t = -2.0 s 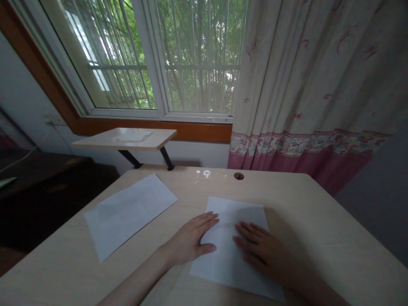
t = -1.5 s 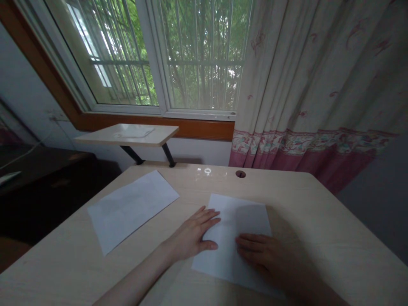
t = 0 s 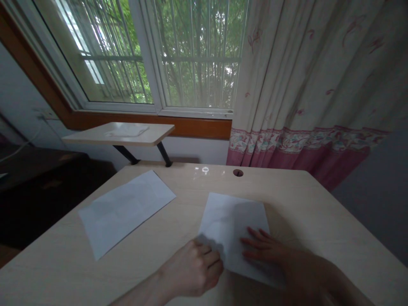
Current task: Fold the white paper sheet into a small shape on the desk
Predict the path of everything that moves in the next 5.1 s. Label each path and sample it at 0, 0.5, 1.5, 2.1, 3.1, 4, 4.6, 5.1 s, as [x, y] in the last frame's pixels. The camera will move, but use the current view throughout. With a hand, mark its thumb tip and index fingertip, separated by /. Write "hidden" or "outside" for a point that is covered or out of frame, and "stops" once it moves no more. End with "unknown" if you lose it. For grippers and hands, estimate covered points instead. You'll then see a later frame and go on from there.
left hand: [222, 269]/[216, 273] [220, 269]/[215, 266] [221, 277]/[223, 261] [223, 287]/[235, 254] [213, 261]/[224, 253] [214, 282]/[226, 265] [216, 293]/[226, 269] [217, 295]/[226, 269]
right hand: outside/[245, 253] [261, 250]/[251, 247] [254, 221]/[254, 214] [257, 244]/[246, 235] [254, 275]/[233, 267] [249, 302]/[230, 261] [249, 299]/[231, 260] [250, 294]/[232, 258]

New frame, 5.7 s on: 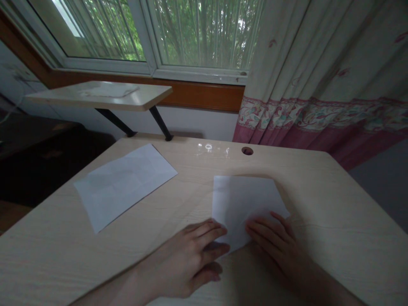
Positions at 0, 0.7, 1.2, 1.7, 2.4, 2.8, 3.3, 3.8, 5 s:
white paper sheet: [244, 209] [243, 210] [243, 210] [244, 210] [239, 211] [223, 215] stops
left hand: [223, 278]/[233, 250] [223, 285]/[233, 253] [224, 285]/[232, 253] [224, 281]/[233, 252] [222, 251]/[228, 247] [224, 239]/[232, 235] [226, 232]/[238, 224] [225, 234]/[236, 227] [226, 234]/[234, 222]
right hand: [262, 247]/[245, 233] [259, 251]/[242, 239] [260, 253]/[241, 242] [264, 255]/[240, 246] [264, 250]/[240, 244] [264, 245]/[242, 238] [254, 251]/[240, 239] [254, 254]/[240, 240] [253, 255]/[242, 241]

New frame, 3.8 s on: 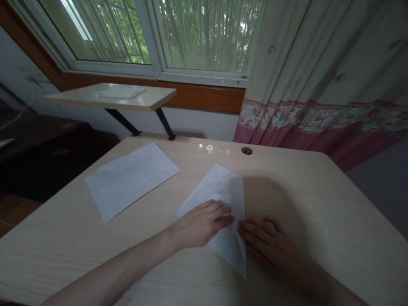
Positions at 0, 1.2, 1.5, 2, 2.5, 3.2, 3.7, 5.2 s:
left hand: [223, 227]/[234, 221] [224, 227]/[232, 217] [225, 227]/[232, 217] [224, 225]/[237, 221] [223, 225]/[236, 220] [223, 225]/[235, 220] [222, 225]/[235, 220] [233, 249]/[236, 221]
right hand: [250, 246]/[237, 233] [249, 246]/[239, 234] [250, 247]/[238, 233] [250, 247]/[238, 233] [256, 258]/[238, 237] [255, 292]/[241, 262] [250, 289]/[244, 258] [256, 292]/[240, 264]

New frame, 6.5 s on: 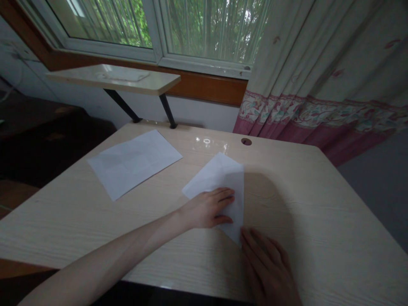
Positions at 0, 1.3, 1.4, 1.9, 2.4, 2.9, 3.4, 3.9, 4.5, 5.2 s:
white paper sheet: [222, 191] [252, 200] [253, 199] [254, 198] [259, 202] [259, 201] [258, 201] [258, 201] [247, 200] [234, 195]
left hand: [232, 224]/[235, 201] [216, 220]/[222, 214] [213, 234]/[223, 226] [221, 256]/[226, 234] [220, 269]/[228, 241] [219, 270]/[227, 241] [220, 269]/[226, 238] [213, 259]/[219, 239] [207, 230]/[217, 214] [229, 206]/[228, 204]
right hand: [250, 261]/[239, 240] [240, 255]/[229, 238] [241, 252]/[229, 238] [244, 244]/[230, 234] [253, 245]/[235, 234] [255, 242]/[237, 234] [254, 242]/[237, 233] [254, 241]/[236, 232] [256, 235]/[235, 234] [260, 230]/[242, 228]

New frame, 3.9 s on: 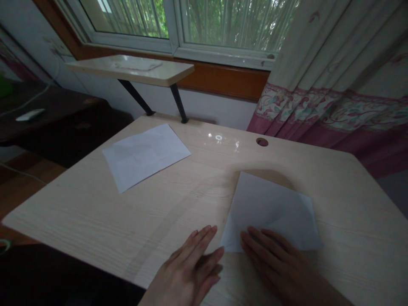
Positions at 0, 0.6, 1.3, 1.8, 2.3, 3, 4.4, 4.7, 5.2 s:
white paper sheet: [272, 214] [259, 209] [243, 202] [241, 202] [241, 202] [240, 202] [237, 200] stops
left hand: [214, 273]/[223, 251] [210, 240]/[222, 224] [236, 214]/[236, 211] [239, 213]/[251, 210] [239, 212]/[249, 209] [237, 213]/[249, 209] [250, 210]/[245, 203] stops
right hand: [263, 261]/[243, 245] [266, 253]/[241, 247] [270, 248]/[250, 241] [268, 255]/[250, 241] [269, 255]/[250, 240] [267, 254]/[249, 237] [272, 253]/[249, 236] [267, 256]/[252, 234] [254, 276]/[252, 248]

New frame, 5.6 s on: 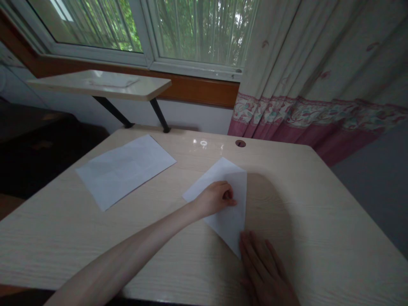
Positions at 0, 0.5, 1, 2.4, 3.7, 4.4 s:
white paper sheet: [224, 198] [224, 198] [224, 198] [224, 198] [216, 205] [216, 205]
left hand: [235, 204]/[231, 199] [235, 203]/[231, 199] [239, 209]/[227, 207] [238, 211]/[225, 206] [230, 218]/[237, 208] [229, 217]/[237, 207]
right hand: [250, 269]/[240, 246] [249, 268]/[241, 242] [248, 266]/[240, 243] [245, 269]/[238, 246] [252, 254]/[239, 238] [252, 255]/[241, 233]

